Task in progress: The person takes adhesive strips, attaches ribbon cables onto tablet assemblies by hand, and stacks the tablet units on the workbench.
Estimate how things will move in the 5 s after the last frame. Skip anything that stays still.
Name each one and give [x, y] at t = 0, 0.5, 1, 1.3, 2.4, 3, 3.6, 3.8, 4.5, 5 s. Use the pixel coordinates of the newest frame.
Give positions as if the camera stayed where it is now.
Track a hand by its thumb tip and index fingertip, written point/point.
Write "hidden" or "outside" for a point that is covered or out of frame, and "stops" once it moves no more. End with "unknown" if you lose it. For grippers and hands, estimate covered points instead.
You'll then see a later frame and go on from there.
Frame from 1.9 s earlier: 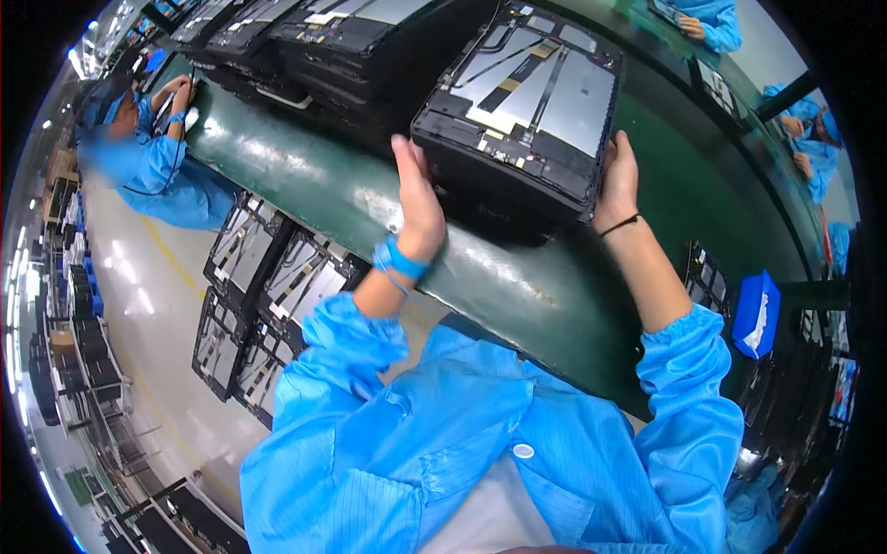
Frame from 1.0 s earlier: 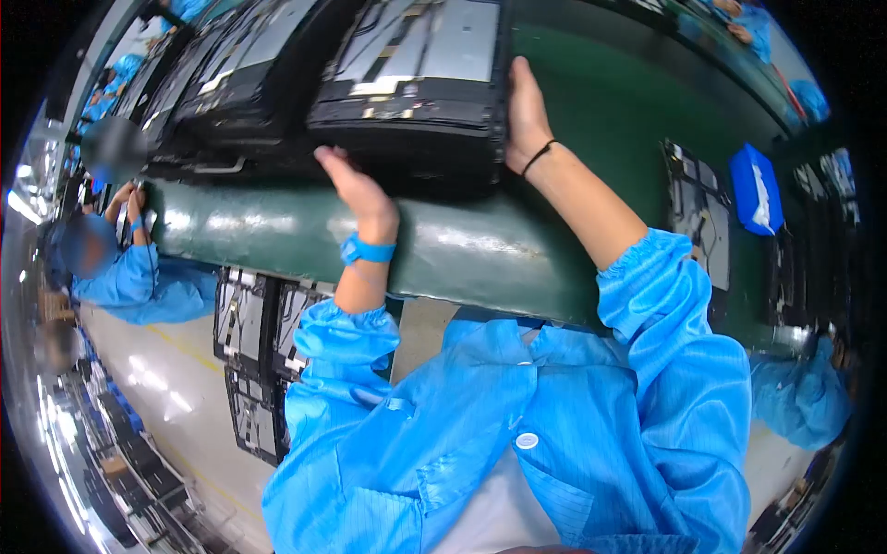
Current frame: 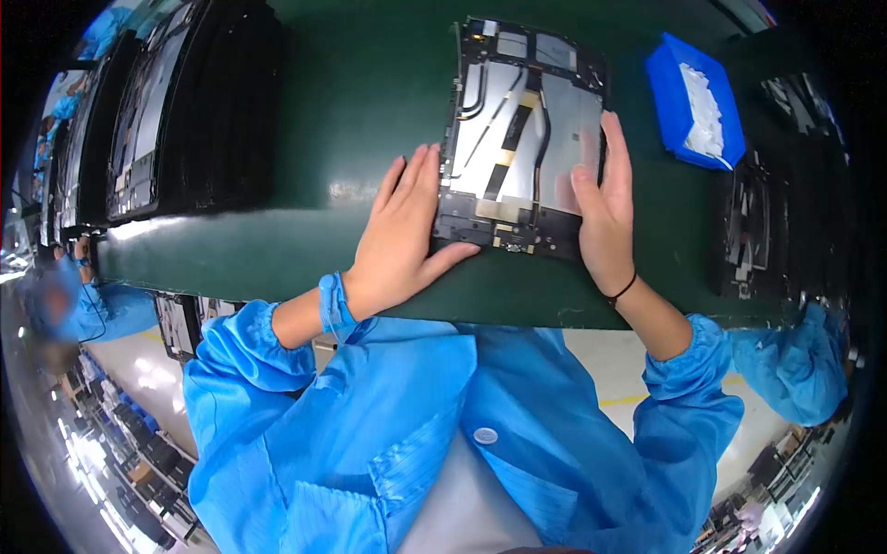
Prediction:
short stack of tablet assemblies: [524, 141] [483, 141] [481, 134] stops
wide black ribbon cable: [514, 133] [514, 133] [434, 159] [417, 245] [399, 294] [462, 225] [476, 130] [475, 131] [489, 141] [491, 139]
wide white adhesive backing strip: hidden hidden hidden [456, 208] [469, 203] [719, 116] hidden hidden hidden hidden
left hand: [472, 252]/[438, 151] [436, 264]/[397, 172] [465, 161]/[467, 139] [445, 241]/[448, 240] [441, 268]/[452, 254] [464, 208]/[479, 208] [487, 150]/[479, 142] [483, 151]/[477, 143] [481, 136]/[471, 123] [480, 123]/[473, 118]
right hand: [583, 168]/[607, 117] [544, 163]/[560, 107] [552, 131]/[543, 88] [511, 190]/[487, 173] [482, 223]/[466, 182] [730, 128]/[739, 122] [598, 182]/[583, 160] [531, 247]/[522, 233] [518, 269]/[513, 246] [515, 277]/[513, 251]

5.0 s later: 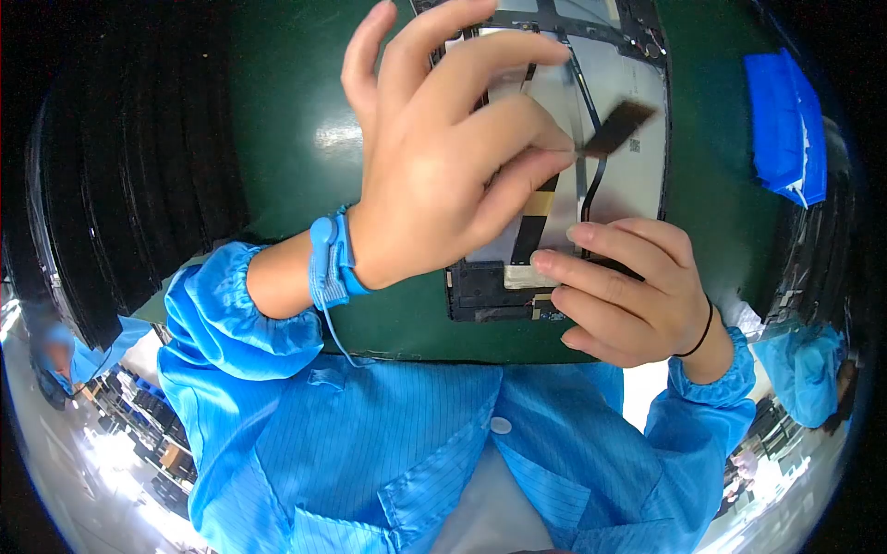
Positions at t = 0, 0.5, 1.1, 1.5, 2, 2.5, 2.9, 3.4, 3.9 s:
wide black ribbon cable: [571, 159] [563, 145] [545, 140] [522, 151] [511, 49] stops
narrow black ribbon cable: [599, 169] [599, 169] [599, 169] [599, 169] [560, 212] [548, 349] [587, 158] [583, 153] [574, 156]
narrow white adhesive backing strip: hidden hidden hidden hidden hidden [562, 242] [803, 126] hidden hidden
left hand: [533, 103]/[526, 98] [532, 153]/[519, 136] [516, 132]/[545, 47] [509, 129]/[521, 109] [513, 227]/[542, 226] [506, 297]/[536, 301] [549, 195]/[558, 187] [552, 160]/[560, 159] [539, 167]/[545, 152]
right hand: [570, 328]/[571, 295] [564, 339]/[563, 299] [549, 354]/[533, 276] [603, 185]/[609, 140] [580, 213]/[571, 205] [568, 229]/[571, 211] [800, 141]/[810, 130] [583, 275]/[580, 258] [563, 268]/[561, 245]

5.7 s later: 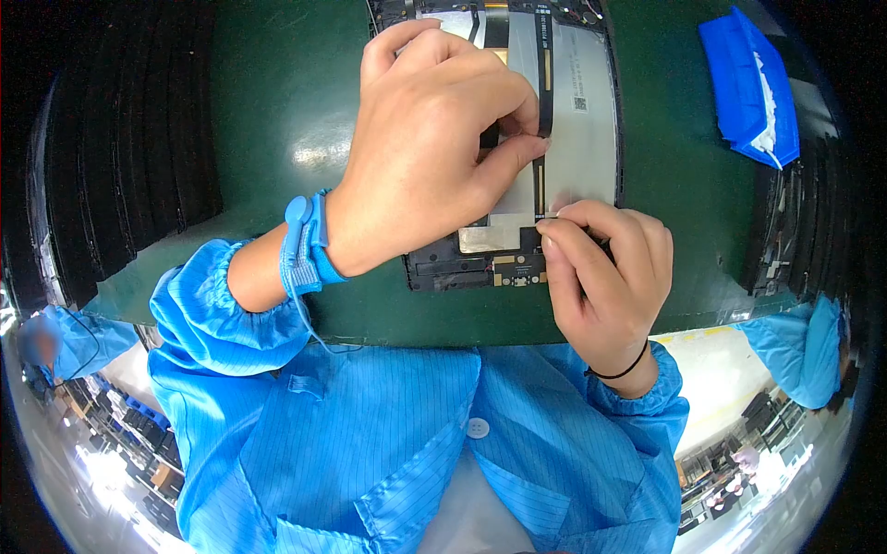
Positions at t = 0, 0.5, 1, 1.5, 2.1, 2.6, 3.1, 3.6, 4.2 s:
short stack of tablet assemblies: [510, 141] [510, 141] [510, 141] [513, 119] [495, 92] [471, 92] [410, 72] [417, 70] [499, 244]
single tablet assembly: hidden hidden hidden hidden outside outside hidden hidden [645, 63]
left hand: [520, 142]/[519, 135] [521, 138]/[521, 132] [481, 85]/outside [438, 143]/[395, 69] [445, 168]/[390, 42] [417, 136]/[368, 57] [425, 142]/[374, 53] [409, 134]/[367, 51] [352, 28]/outside

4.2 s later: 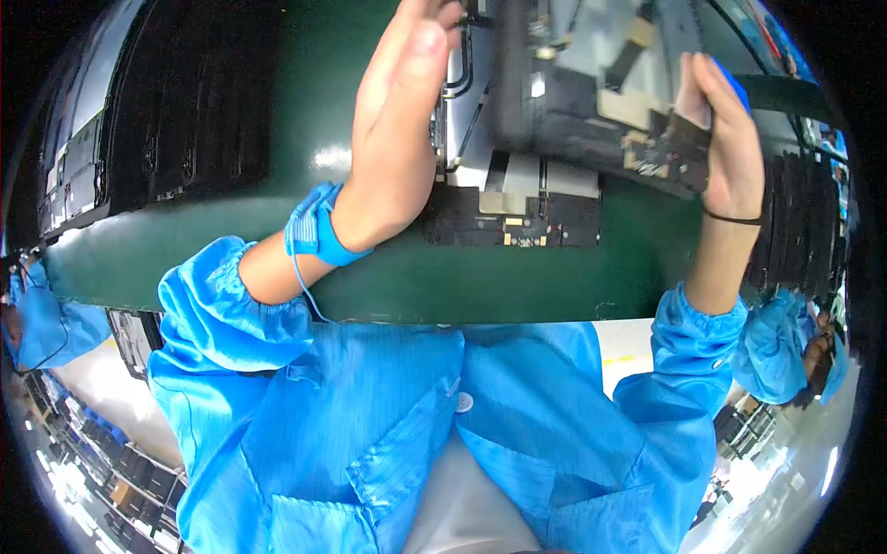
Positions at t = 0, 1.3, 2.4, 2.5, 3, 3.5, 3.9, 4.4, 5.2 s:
single tablet assembly: [603, 76] [500, 90] stops
wide black ribbon cable: [631, 48] [631, 48] [525, 276] [529, 275] [492, 255] [499, 247] [533, 107] [520, 101] [522, 98]
wide white adhesive backing strip: hidden hidden [495, 165] [499, 168] [506, 178] [483, 162] [722, 84] hidden hidden
left hand: [449, 17]/outside [455, 116]/[447, 46] [479, 239]/[453, 235] [487, 245]/[464, 238] [477, 191]/[491, 206] [466, 201]/[476, 218] [495, 121]/[519, 105] [480, 103]/[484, 79] [495, 96]/[502, 80]
right hand: [707, 68]/[691, 55] [622, 91]/[620, 53] [524, 187]/[513, 159] [522, 184]/[510, 160] [514, 200]/[511, 164] [498, 182]/[503, 167] [726, 92]/[733, 85] [565, 201]/[558, 164] [541, 246]/[534, 205]

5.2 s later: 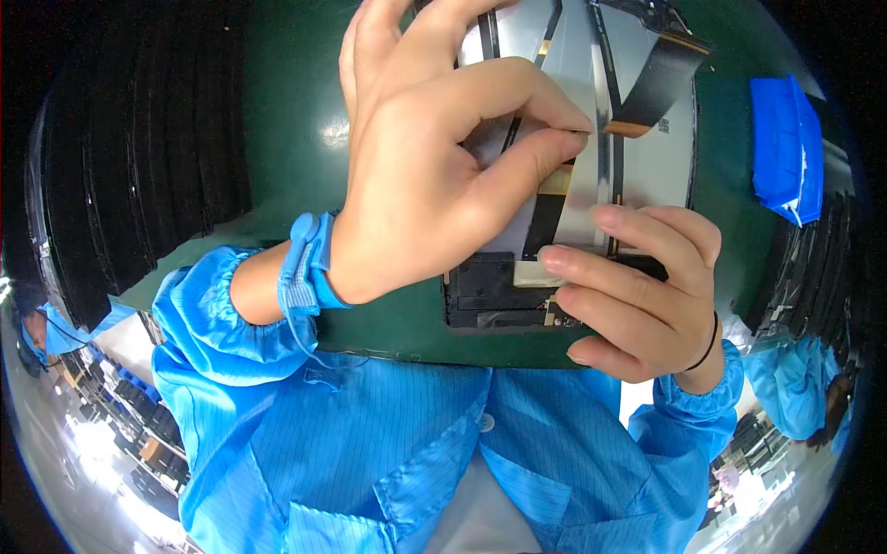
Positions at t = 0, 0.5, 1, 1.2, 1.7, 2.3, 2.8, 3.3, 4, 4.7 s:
wide black ribbon cable: [589, 136] [583, 139] [585, 140] [580, 138] [559, 136] [557, 129] [550, 66] stops
narrow black ribbon cable: [617, 155] [617, 155] [617, 155] [617, 155] [617, 155] [617, 155] [605, 153] [579, 162] [574, 386] [557, 429]
narrow white adhesive backing strip: hidden hidden hidden hidden hidden hidden hidden hidden [580, 263] [649, 180]
left hand: [551, 143]/[564, 125] [542, 143]/[551, 131] [539, 146]/[550, 130] [528, 122]/[544, 107] [488, 111]/[536, 31] [508, 235]/[555, 200] [560, 179]/[571, 146] [527, 252]/[559, 272] [553, 308]/[571, 310] [543, 359]/[537, 351]
right hand: [573, 353]/[579, 292] [566, 356]/[570, 294] [564, 371]/[570, 300] [559, 367]/[563, 279] [584, 304]/[581, 189] [639, 210]/[645, 205] [602, 214]/[618, 198] [598, 240]/[609, 232] [595, 275]/[604, 251] [691, 165]/[667, 161]

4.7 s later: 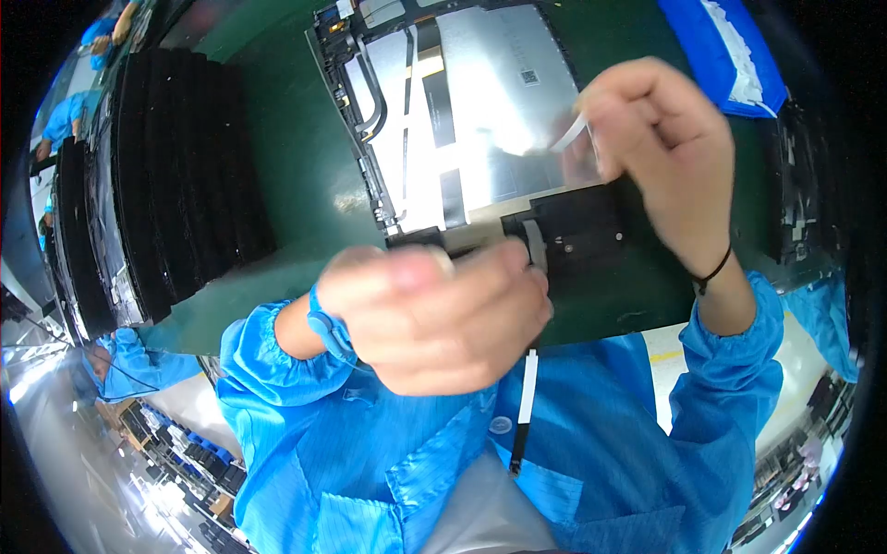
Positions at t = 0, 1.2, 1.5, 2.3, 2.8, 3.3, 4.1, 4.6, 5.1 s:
narrow black ribbon cable: [531, 367] [554, 102] [564, 98] [574, 101] [567, 106] [559, 111] [555, 108] [547, 99] [536, 122]
left hand: [520, 314]/[520, 312] [552, 112]/[536, 110] [514, 121]/[512, 113] [524, 124]/[510, 119] [527, 124]/[514, 120] [530, 123]/[512, 119] [522, 120]/[512, 112] [527, 110]/[516, 105] [494, 85]/[476, 26]
right hand: [598, 103]/[580, 111] [595, 239]/[577, 218] [609, 221]/[589, 207] [614, 218]/[592, 204] [610, 224]/[589, 206] [600, 225]/[579, 212] [586, 228]/[570, 216] [593, 195]/[568, 149] [576, 168]/[536, 108]

